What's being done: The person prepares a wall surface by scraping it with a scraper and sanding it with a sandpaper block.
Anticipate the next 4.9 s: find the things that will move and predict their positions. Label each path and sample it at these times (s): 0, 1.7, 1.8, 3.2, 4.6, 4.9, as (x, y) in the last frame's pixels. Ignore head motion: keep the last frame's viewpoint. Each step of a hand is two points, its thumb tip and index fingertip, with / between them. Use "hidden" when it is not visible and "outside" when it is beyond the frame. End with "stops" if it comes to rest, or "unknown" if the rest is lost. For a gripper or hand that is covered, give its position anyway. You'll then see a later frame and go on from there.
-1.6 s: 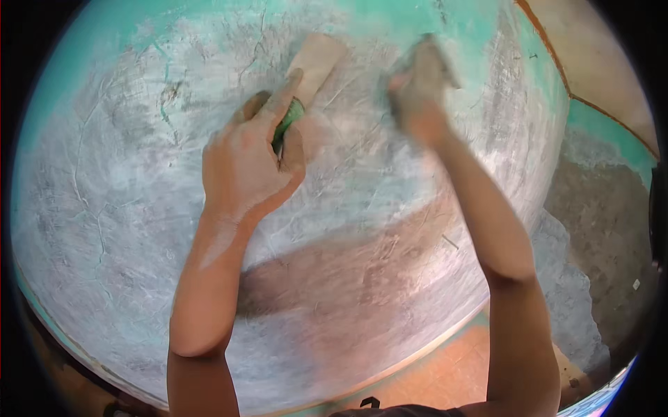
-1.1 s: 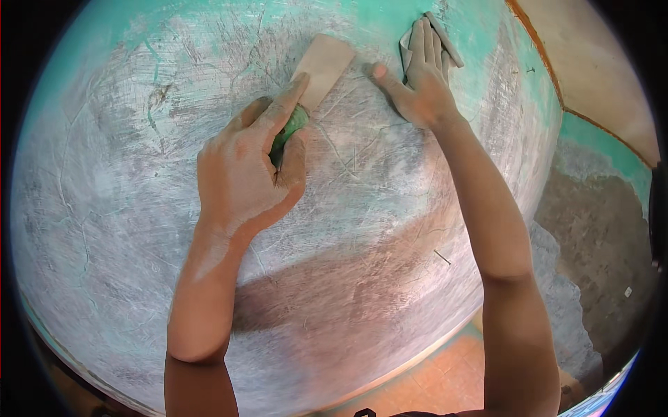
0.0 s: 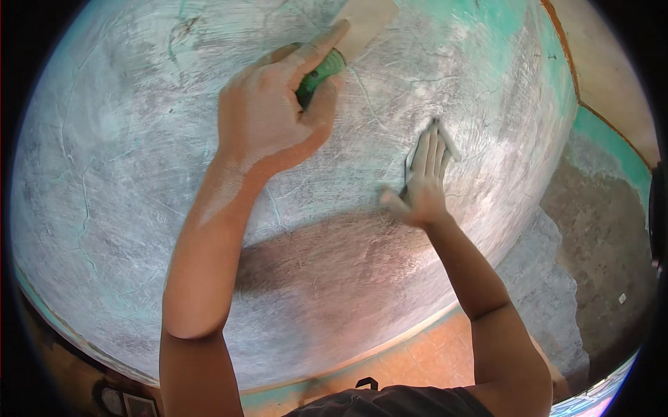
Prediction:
metal scraper with green handle: (342, 50) (343, 107) (341, 104) (376, 59) (370, 60) (380, 66)
folded gray sandpaper: (431, 152) (454, 157) (459, 145) (479, 78) (480, 64) (490, 85)
left hand: (325, 80)/(344, 28) (330, 132)/(340, 86) (329, 132)/(338, 86) (361, 83)/(373, 44) (358, 88)/(370, 48) (365, 89)/(374, 52)
right hand: (374, 194)/(427, 135) (397, 170)/(457, 146) (400, 156)/(461, 136) (426, 75)/(472, 62) (427, 59)/(463, 36) (448, 73)/(484, 62)

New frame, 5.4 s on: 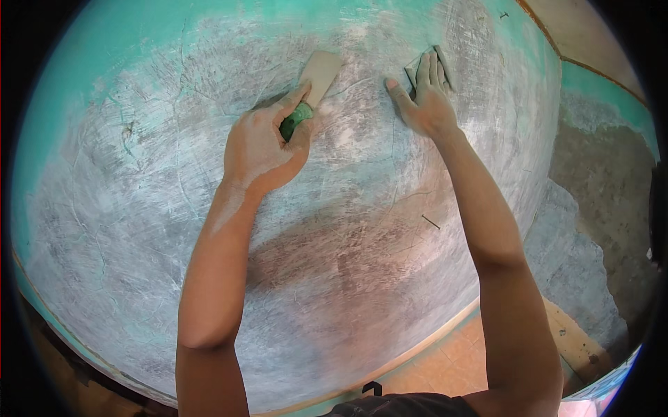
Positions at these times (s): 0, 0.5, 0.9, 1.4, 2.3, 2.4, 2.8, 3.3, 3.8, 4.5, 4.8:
metal scraper with green handle: (309, 97) (318, 96) (314, 94) (321, 94) (317, 95) (322, 92) (322, 93) (318, 94) (302, 91) (190, 163) (188, 179)
folded gray sandpaper: (433, 70) (434, 70) (435, 69) (441, 63) (436, 63) (436, 63) (441, 64) (437, 58) (391, 51) (308, 56) (261, 68)
left hand: (304, 123)/(308, 86) (307, 122)/(313, 87) (303, 120)/(309, 86) (324, 118)/(317, 85) (317, 119)/(314, 85) (318, 117)/(316, 83) (317, 119)/(317, 85) (315, 117)/(314, 84) (309, 119)/(302, 84) (197, 191)/(181, 155) (197, 203)/(179, 171)

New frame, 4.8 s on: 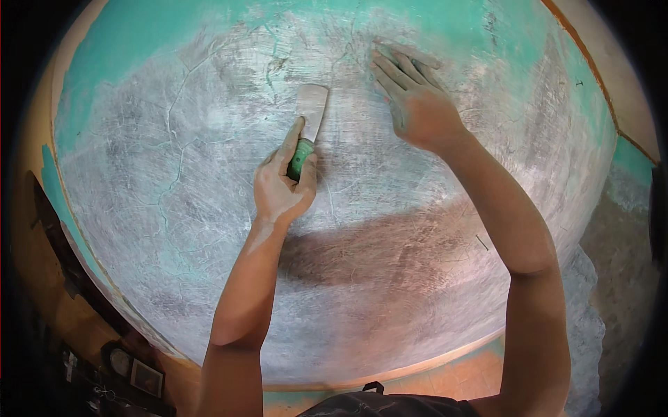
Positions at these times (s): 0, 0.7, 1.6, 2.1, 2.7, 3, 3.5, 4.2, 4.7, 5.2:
metal scraper with green handle: (308, 130) (310, 127) (312, 126) (313, 126) (224, 153) (228, 155) (231, 153) (231, 154) (227, 121) (239, 109)
folded gray sandpaper: (404, 67) (385, 51) (381, 50) (399, 29) (289, 45) (290, 47) (306, 16) (339, 8) (332, 24) (311, 8)
left hand: (308, 155)/(300, 120) (310, 154)/(302, 118) (310, 152)/(304, 117) (312, 152)/(306, 118) (236, 171)/(217, 145) (234, 177)/(220, 147) (235, 177)/(224, 147) (235, 176)/(223, 145) (234, 146)/(225, 114) (241, 137)/(234, 102)
right hand: (401, 95)/(377, 63) (383, 85)/(356, 56) (384, 81)/(354, 57) (406, 66)/(378, 23) (301, 70)/(260, 50) (286, 84)/(266, 51) (318, 36)/(281, 22) (345, 40)/(312, 18) (327, 62)/(311, 18) (321, 54)/(294, 8)

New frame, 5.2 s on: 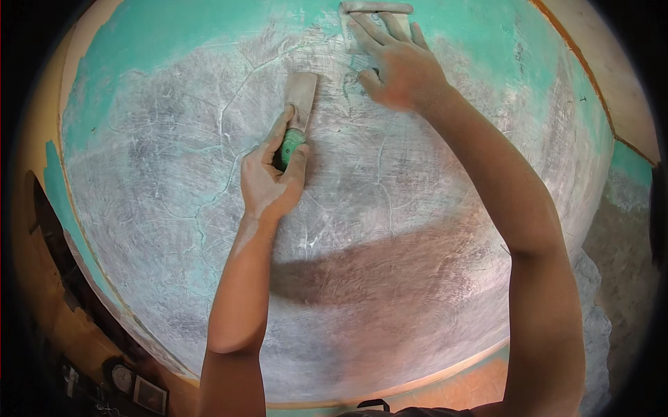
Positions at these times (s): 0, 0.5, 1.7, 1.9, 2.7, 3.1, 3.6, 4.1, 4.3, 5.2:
metal scraper with green handle: (297, 120) (293, 122) (299, 123) (312, 117) (311, 119) (320, 118) (305, 121) (321, 126) (318, 133) (352, 224)
folded gray sandpaper: (376, 26) (396, 54) (420, 68) (392, 25) (425, 61) (399, 29) (414, 37) (430, 48) (398, 73) (474, 232)
left hand: (300, 149)/(291, 112) (297, 151)/(290, 114) (298, 151)/(293, 114) (307, 147)/(303, 109) (311, 147)/(307, 110) (313, 149)/(308, 113) (307, 149)/(299, 113) (324, 155)/(314, 120) (328, 159)/(311, 126) (368, 247)/(348, 228)
right hand: (380, 73)/(359, 24) (394, 88)/(376, 43) (408, 104)/(398, 54) (382, 72)/(375, 23) (426, 95)/(404, 51) (417, 71)/(378, 28) (448, 77)/(401, 36) (457, 89)/(411, 51) (430, 119)/(385, 78) (484, 236)/(473, 223)

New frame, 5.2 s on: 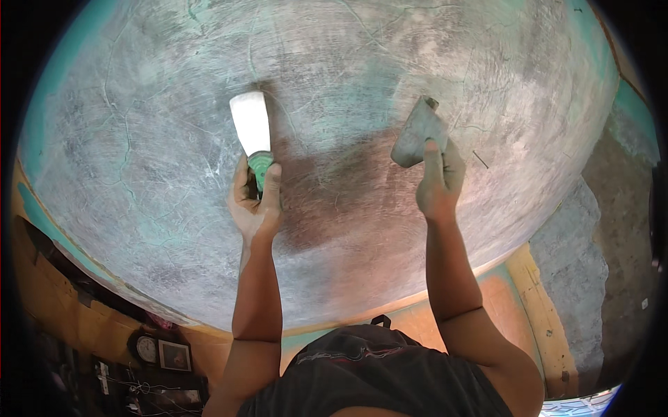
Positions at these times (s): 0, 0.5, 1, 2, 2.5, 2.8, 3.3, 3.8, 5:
metal scraper with green handle: (257, 142) (273, 171) (277, 171) (286, 166) (286, 159) (270, 153) (270, 167) (263, 170) (259, 167)
folded gray sandpaper: (419, 133) (373, 137) (344, 141) (344, 144) (335, 124) (330, 138) (315, 114) (332, 92) (298, 184)
left hand: (276, 164)/(258, 147) (280, 186)/(280, 180) (278, 185)/(290, 194) (295, 181)/(299, 187) (292, 174)/(299, 179) (277, 164)/(284, 175) (277, 182)/(285, 184) (273, 186)/(280, 191) (285, 193)/(287, 194)
right hand: (432, 139)/(418, 122) (365, 163)/(362, 132) (330, 174)/(331, 139) (323, 179)/(331, 139) (310, 165)/(314, 124) (315, 174)/(308, 135) (297, 169)/(292, 118) (310, 126)/(312, 84) (316, 177)/(316, 157)

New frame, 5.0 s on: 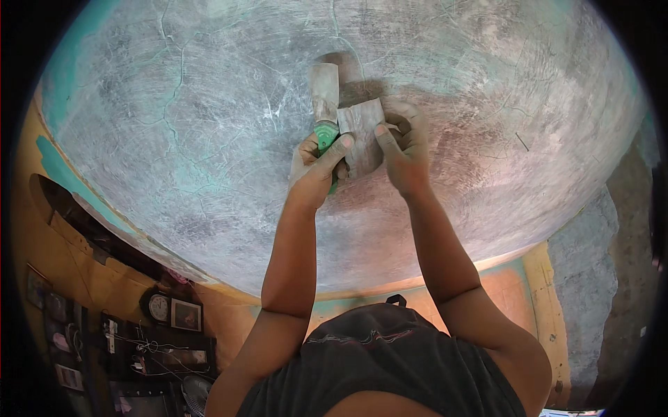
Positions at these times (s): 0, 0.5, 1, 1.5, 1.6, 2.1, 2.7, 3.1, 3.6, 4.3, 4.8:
metal scraper with green handle: (326, 112) (298, 109) (326, 91) (332, 90) (334, 88) (327, 80) (316, 68) (300, 76) (302, 81) (311, 82) (311, 83)
folded gray sandpaper: (361, 133) (351, 132) (360, 109) (361, 107) (363, 106) (361, 95) (360, 87) (365, 78) (370, 66) (376, 68) (371, 66)
left hand: (351, 138)/(349, 141) (350, 132)/(334, 123) (352, 118)/(350, 118) (352, 113)/(351, 117) (352, 113)/(353, 116) (358, 107)/(352, 102) (357, 93)/(339, 95) (338, 93)/(322, 102) (324, 94)/(323, 105) (329, 98)/(330, 94) (330, 99)/(328, 99)
right hand: (379, 129)/(380, 112) (355, 150)/(355, 130) (365, 122)/(370, 105) (364, 121)/(372, 104) (364, 119)/(371, 102) (367, 114)/(369, 94) (361, 97)/(363, 85) (357, 79)/(368, 80) (361, 62)/(378, 74) stops

